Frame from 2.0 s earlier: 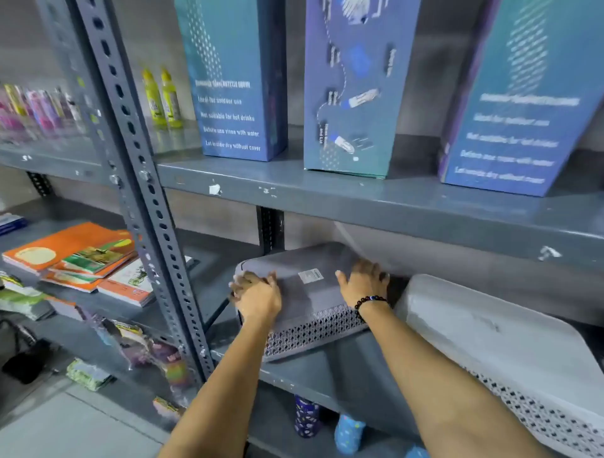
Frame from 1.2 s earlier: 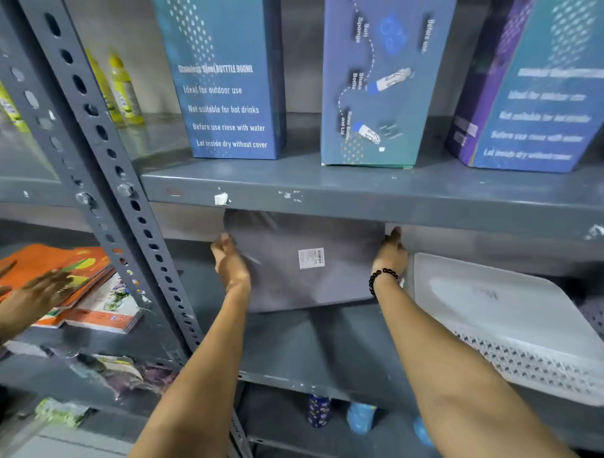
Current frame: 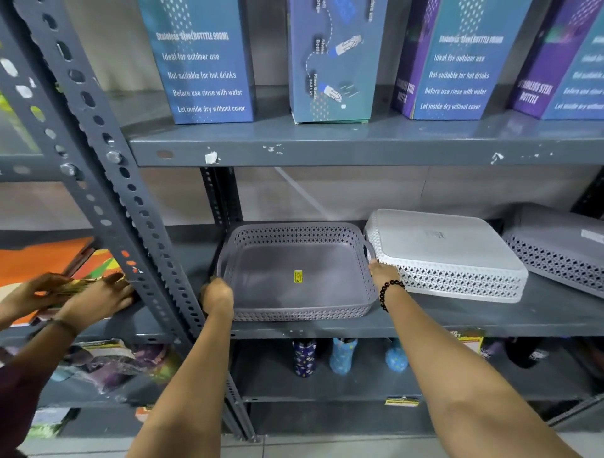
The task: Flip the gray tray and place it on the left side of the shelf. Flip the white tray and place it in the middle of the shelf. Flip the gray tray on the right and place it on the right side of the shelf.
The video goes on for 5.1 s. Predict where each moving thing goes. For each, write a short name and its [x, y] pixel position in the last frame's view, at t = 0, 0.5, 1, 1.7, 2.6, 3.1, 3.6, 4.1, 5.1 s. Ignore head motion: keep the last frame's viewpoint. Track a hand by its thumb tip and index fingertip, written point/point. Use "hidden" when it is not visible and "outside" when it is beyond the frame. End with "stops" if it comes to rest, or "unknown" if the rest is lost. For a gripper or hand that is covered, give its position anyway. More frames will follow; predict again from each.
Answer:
gray perforated tray: [296, 272] [299, 270] [272, 270] stops
white perforated tray: [444, 253] [444, 253] [438, 251] [430, 241] [445, 262] [442, 268] [451, 268] [445, 266] [445, 266]
gray perforated tray: [559, 247] [559, 247] [559, 247] [559, 247] [559, 247] [559, 247] [559, 247] [559, 247] outside
left hand: [212, 292]/[212, 289] [229, 261]/[234, 268] [379, 222]/[377, 230] [393, 206]/[376, 216] [382, 244]/[372, 250] [375, 262]/[378, 263] [393, 252]/[398, 261] [519, 226]/[501, 223] [552, 183]/[542, 198]
right hand: [374, 262]/[372, 277] [383, 252]/[383, 270] [470, 225]/[476, 246] [525, 209]/[509, 226] [531, 250]/[517, 253] [518, 260]/[506, 253] [532, 254]/[524, 264] outside outside

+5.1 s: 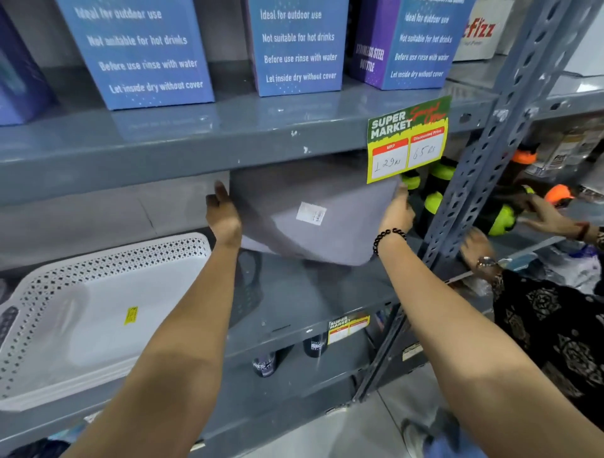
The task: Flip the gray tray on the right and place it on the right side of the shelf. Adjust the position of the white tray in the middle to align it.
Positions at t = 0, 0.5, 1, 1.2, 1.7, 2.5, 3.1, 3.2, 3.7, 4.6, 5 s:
white perforated tray: [102, 316] [102, 316] [102, 316] [104, 318] [127, 308] [126, 311] [127, 311] [127, 310] [132, 309] [143, 307] [141, 310]
gray perforated tray: [311, 212] [311, 258] [304, 266] stops
left hand: [215, 186]/[231, 200] [221, 256]/[217, 260] [222, 271]/[214, 274] [200, 263]/[191, 275] [36, 298]/[19, 308] outside outside outside outside/[1, 304] outside/[7, 300] outside/[7, 304]
right hand: [402, 188]/[390, 200] [394, 236]/[390, 246] [386, 251]/[381, 251] [353, 239]/[352, 230] [236, 257]/[239, 252] [215, 266]/[219, 270] [211, 270]/[214, 245] [214, 274]/[213, 245] [226, 279]/[218, 246] [233, 275]/[224, 245] [234, 278]/[225, 247]

